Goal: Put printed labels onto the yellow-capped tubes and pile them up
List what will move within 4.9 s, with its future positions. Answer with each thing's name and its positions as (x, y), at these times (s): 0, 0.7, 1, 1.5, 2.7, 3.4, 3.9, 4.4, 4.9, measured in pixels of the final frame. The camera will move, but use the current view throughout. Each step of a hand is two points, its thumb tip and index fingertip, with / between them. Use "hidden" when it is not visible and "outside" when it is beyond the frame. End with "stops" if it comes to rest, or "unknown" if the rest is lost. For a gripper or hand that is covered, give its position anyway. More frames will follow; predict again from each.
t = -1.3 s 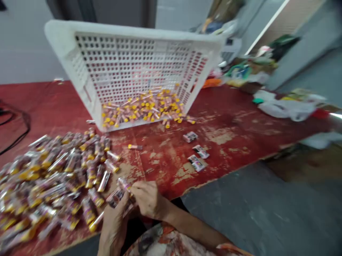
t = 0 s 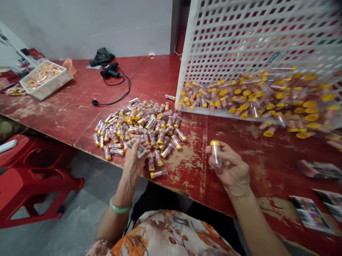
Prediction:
stack of printed label sleeves: (141, 150) (179, 166) (178, 167) (180, 168) (177, 167) (175, 166) (175, 166) (176, 165) (181, 168)
yellow-capped clear tube: (216, 154) (201, 190) (203, 189) (213, 192) (209, 189) (204, 185) (198, 184) (198, 181) (196, 174)
left hand: (144, 139)/(145, 141) (192, 174)/(185, 170) (188, 170)/(183, 166) (190, 170)/(184, 163) (189, 166)/(185, 168) (187, 165)/(183, 169) (190, 171)/(184, 166) (193, 172)/(186, 166) (199, 178)/(192, 171)
right hand: (214, 150)/(210, 142) (190, 178)/(189, 180) (194, 177)/(193, 176) (215, 195)/(214, 186) (208, 199)/(219, 194) (202, 192)/(211, 187) (194, 192)/(201, 191) (195, 190)/(201, 190) (205, 188)/(202, 181)

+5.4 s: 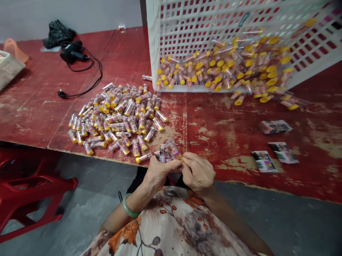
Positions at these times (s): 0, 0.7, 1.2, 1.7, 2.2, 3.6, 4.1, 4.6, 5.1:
stack of printed label sleeves: (165, 154) (163, 151) (165, 153) (162, 152) (138, 150) (162, 149) (159, 145) (164, 143) (168, 147)
yellow-capped clear tube: (175, 152) (174, 152) (177, 153) (171, 150) (157, 118) hidden hidden hidden hidden
yellow-capped clear tube: hidden hidden hidden hidden hidden (185, 157) (189, 172) (208, 179) (200, 158)
left hand: (182, 161)/(177, 156) (177, 154)/(172, 148) (179, 159)/(176, 154) (177, 160)/(173, 152) (146, 147)/(148, 146) (172, 151)/(172, 147) (169, 147)/(164, 141) (173, 142)/(168, 143) (179, 144)/(175, 146)
right hand: (184, 160)/(180, 161) (184, 161)/(179, 157) (186, 164)/(182, 162) (175, 155)/(175, 145) (152, 121)/(156, 119) (176, 149)/(176, 150) (193, 171)/(192, 167) (205, 183)/(200, 172) (195, 164)/(207, 162)

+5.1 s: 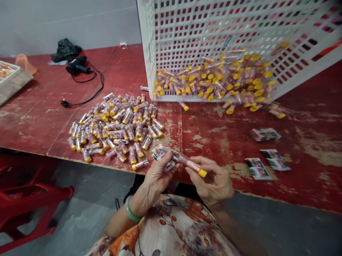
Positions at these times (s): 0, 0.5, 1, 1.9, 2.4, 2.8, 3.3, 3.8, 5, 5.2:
stack of printed label sleeves: (162, 154) (156, 153) (158, 154) (163, 158) (162, 157) (163, 160) (159, 156) (149, 150) (150, 151) (156, 150)
yellow-capped clear tube: (191, 165) (181, 167) (178, 163) (175, 158) (175, 158) (175, 159) (170, 156) (159, 147) (157, 143) (157, 143)
yellow-capped clear tube: (183, 105) (183, 105) (183, 105) (183, 105) (183, 105) (183, 105) (183, 105) (183, 105) (180, 112) (182, 153)
left hand: (172, 151)/(169, 153) (170, 155)/(166, 152) (176, 161)/(171, 154) (175, 160)/(175, 156) (175, 160)/(173, 157) (178, 164)/(176, 160) (172, 158)/(171, 157) (159, 149)/(161, 147) (157, 149)/(157, 147) (166, 151)/(160, 145)
right hand: (187, 171)/(198, 169) (178, 171)/(185, 171) (177, 172)/(182, 165) (183, 166)/(176, 161) (184, 168)/(179, 164) (183, 169)/(179, 165) (180, 164)/(176, 160) (162, 156)/(161, 148) (181, 118)/(182, 115) (184, 153)/(183, 151)

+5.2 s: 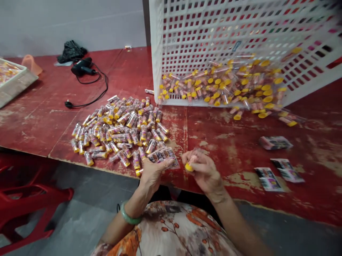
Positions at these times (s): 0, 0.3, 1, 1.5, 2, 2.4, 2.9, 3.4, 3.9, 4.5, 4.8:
stack of printed label sleeves: (163, 156) (167, 159) (164, 157) (167, 161) (166, 160) (164, 161) (168, 166) (167, 165) (135, 138) (137, 142) (161, 145)
yellow-capped clear tube: (192, 161) (199, 166) (196, 182) (194, 180) (185, 172) (179, 166) (180, 165) (177, 163) hidden hidden hidden
yellow-capped clear tube: hidden hidden hidden hidden hidden hidden hidden hidden hidden (182, 117) (186, 162)
left hand: (174, 158)/(167, 151) (178, 159)/(171, 153) (176, 158)/(168, 152) (178, 158)/(175, 159) (177, 156)/(174, 157) (179, 163)/(174, 162) (187, 175)/(181, 168) (185, 174)/(180, 169) (143, 136)/(142, 141) (140, 132)/(144, 134) (168, 143)/(163, 140)
right hand: (194, 161)/(193, 159) (198, 171)/(194, 164) (197, 186)/(194, 176) (194, 185)/(192, 175) (187, 182)/(188, 173) (180, 177)/(180, 167) (189, 179)/(184, 173) (186, 176)/(180, 173) (170, 110)/(170, 110) (179, 114)/(178, 111) (180, 151)/(179, 150)

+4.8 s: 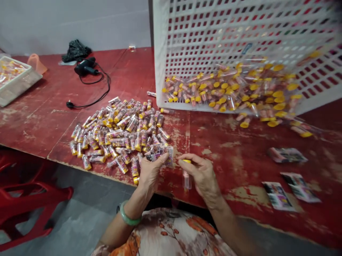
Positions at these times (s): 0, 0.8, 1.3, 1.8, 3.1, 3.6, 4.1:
stack of printed label sleeves: (161, 154) (172, 161) (170, 163) (165, 161) (167, 166) (138, 140) (114, 118)
yellow-capped clear tube: (187, 174) (205, 182) (202, 180) (183, 169) (179, 163) hidden hidden
yellow-capped clear tube: (167, 112) (167, 112) (167, 112) (167, 112) (167, 112) (167, 112) (172, 120)
left hand: (168, 153)/(163, 149) (180, 156)/(172, 152) (180, 159)/(175, 156) (182, 165)/(175, 161) (185, 171)/(178, 165) unknown
right hand: (181, 162)/(179, 160) (215, 188)/(214, 180) (205, 188)/(210, 180) (184, 180)/(191, 175) (188, 175)/(183, 174) (175, 125)/(172, 123) (171, 122)/(172, 113)

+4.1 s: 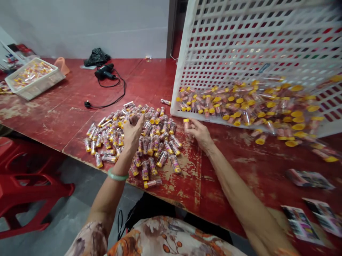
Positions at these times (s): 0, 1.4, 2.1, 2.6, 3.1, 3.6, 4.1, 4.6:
stack of printed label sleeves: (134, 119) (174, 170) (175, 172) (173, 170) (188, 174) (204, 183) (206, 186) (203, 180)
yellow-capped clear tube: (187, 128) (214, 193) (205, 194) (204, 192) (227, 203) (239, 216) (241, 220) (244, 231)
left hand: (146, 123)/(145, 125) (187, 170)/(178, 161) (186, 167)/(183, 169) (188, 168)/(181, 164) (203, 174)/(193, 172) (221, 183)/(209, 183) (225, 190)/(213, 185) (221, 182)/(206, 172)
right hand: (186, 129)/(188, 121) (222, 195)/(219, 186) (207, 201)/(213, 196) (208, 202)/(214, 195) (229, 214)/(240, 209) (237, 222)/(253, 221) (235, 226)/(256, 230) (239, 239)/(256, 238)

